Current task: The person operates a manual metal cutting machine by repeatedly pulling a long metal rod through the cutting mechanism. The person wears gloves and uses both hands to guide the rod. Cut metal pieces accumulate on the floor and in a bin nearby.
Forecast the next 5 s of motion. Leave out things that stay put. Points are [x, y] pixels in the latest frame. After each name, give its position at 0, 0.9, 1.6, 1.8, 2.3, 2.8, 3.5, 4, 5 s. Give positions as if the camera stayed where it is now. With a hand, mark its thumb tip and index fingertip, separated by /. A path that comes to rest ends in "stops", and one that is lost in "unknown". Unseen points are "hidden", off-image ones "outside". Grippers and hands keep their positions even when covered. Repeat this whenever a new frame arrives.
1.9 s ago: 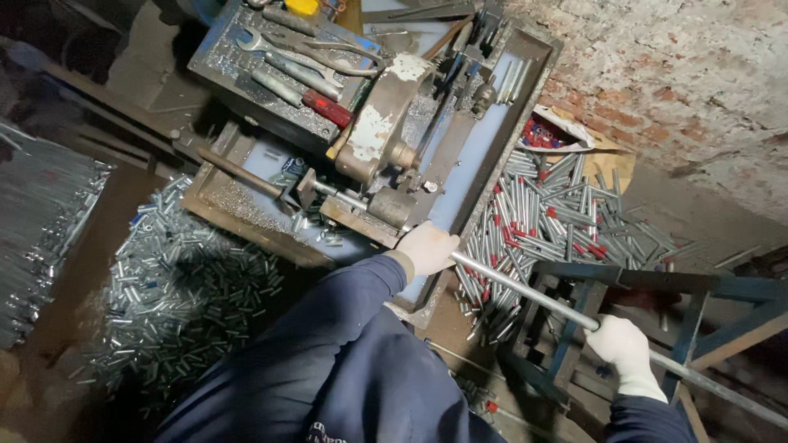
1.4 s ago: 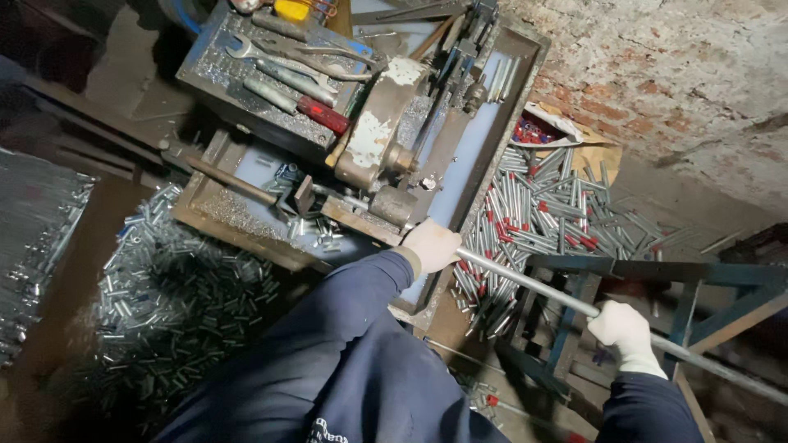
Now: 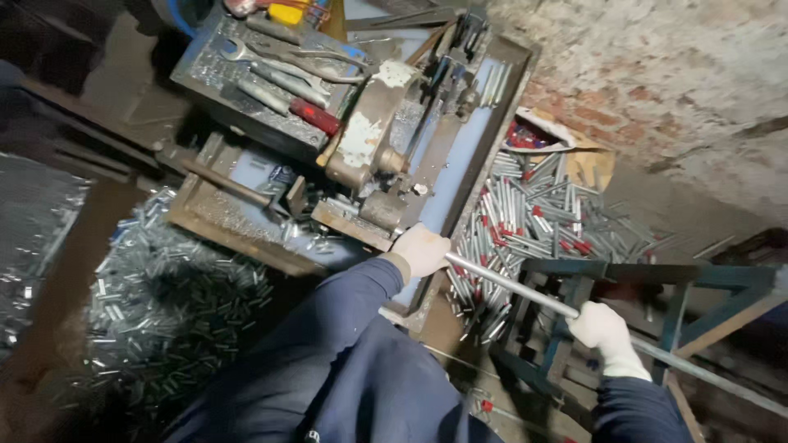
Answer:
long silver metal rod: [552, 304] [545, 297] [543, 296] [544, 294] [538, 286] [545, 298] [545, 290] [547, 291] [544, 298]
right hand: [568, 321]/[582, 324] [594, 317]/[605, 330] [567, 318]/[585, 319] [577, 313]/[588, 318] [578, 310]/[590, 314] [561, 309]/[576, 309] [571, 312]/[584, 310] [595, 316]/[608, 325] [573, 321]/[588, 323]

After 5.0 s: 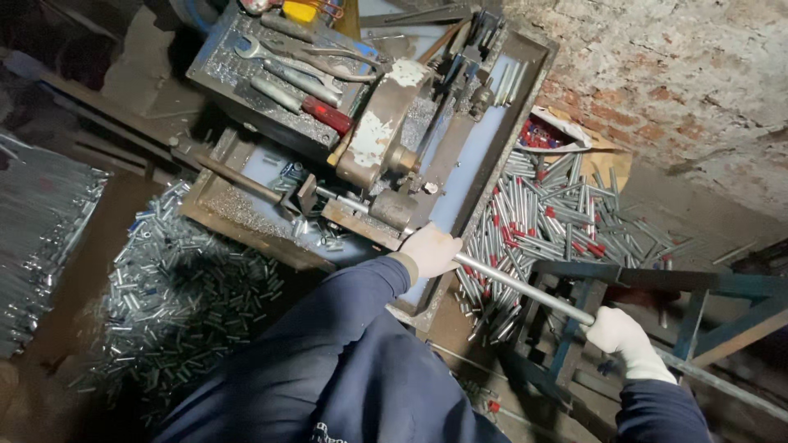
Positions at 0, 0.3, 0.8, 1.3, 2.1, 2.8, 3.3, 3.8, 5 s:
right hand: [584, 327]/[598, 329] [588, 324]/[598, 327] [587, 319]/[597, 318] [564, 314]/[584, 323] [581, 315]/[593, 311] [601, 334]/[618, 340] [582, 325]/[598, 329] [582, 323]/[595, 325] [563, 315]/[581, 319]

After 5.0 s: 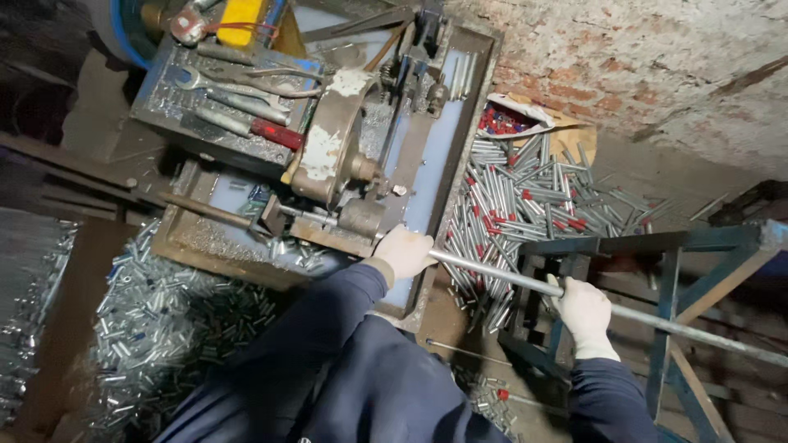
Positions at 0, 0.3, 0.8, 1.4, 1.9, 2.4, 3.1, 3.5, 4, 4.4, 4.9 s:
long silver metal rod: [539, 287] [539, 284] [534, 269] [536, 286] [535, 284] [532, 279] [531, 271] [536, 288] [540, 276] [539, 270] [532, 284]
left hand: [435, 258]/[425, 252] [439, 261]/[428, 251] [448, 249]/[432, 244] [436, 261]/[424, 252] [436, 259]/[425, 252] [440, 257]/[426, 250] [441, 248]/[429, 240] [437, 263]/[425, 253] [445, 252]/[435, 246] [442, 247]/[430, 241] [433, 257]/[423, 250]
right hand: [551, 294]/[569, 295] [555, 298]/[572, 299] [565, 286]/[579, 284] [587, 306]/[599, 311] [567, 302]/[581, 305] [578, 300]/[580, 298] [551, 289]/[572, 277] [553, 301]/[570, 302] [566, 292]/[579, 290] [562, 287]/[571, 277] [568, 300]/[579, 304]

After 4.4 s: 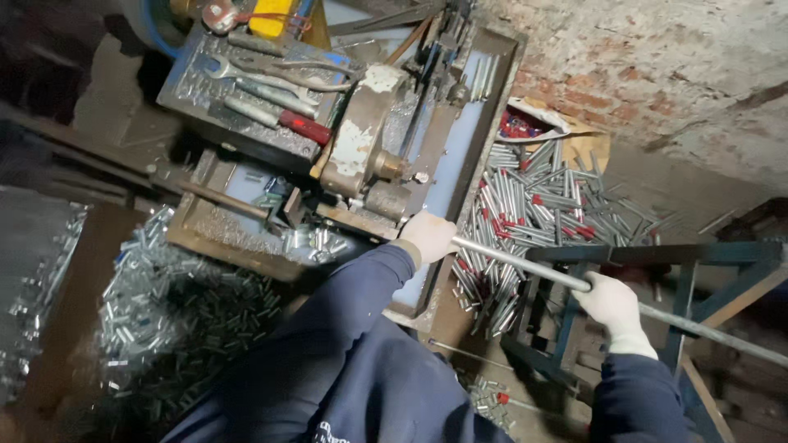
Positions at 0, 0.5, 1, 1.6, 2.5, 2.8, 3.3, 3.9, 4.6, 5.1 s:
long silver metal rod: [554, 276] [546, 290] [552, 291] [550, 288] [543, 274] [550, 283] [551, 286] [551, 274] [553, 289] [552, 288]
right hand: [576, 294]/[584, 284] [580, 308]/[591, 312] [583, 309]/[594, 310] [581, 307]/[595, 306] [587, 290]/[595, 294] [568, 293]/[584, 293] [570, 305]/[587, 304] [577, 292]/[584, 286] [602, 298]/[607, 315] [585, 294]/[592, 310]

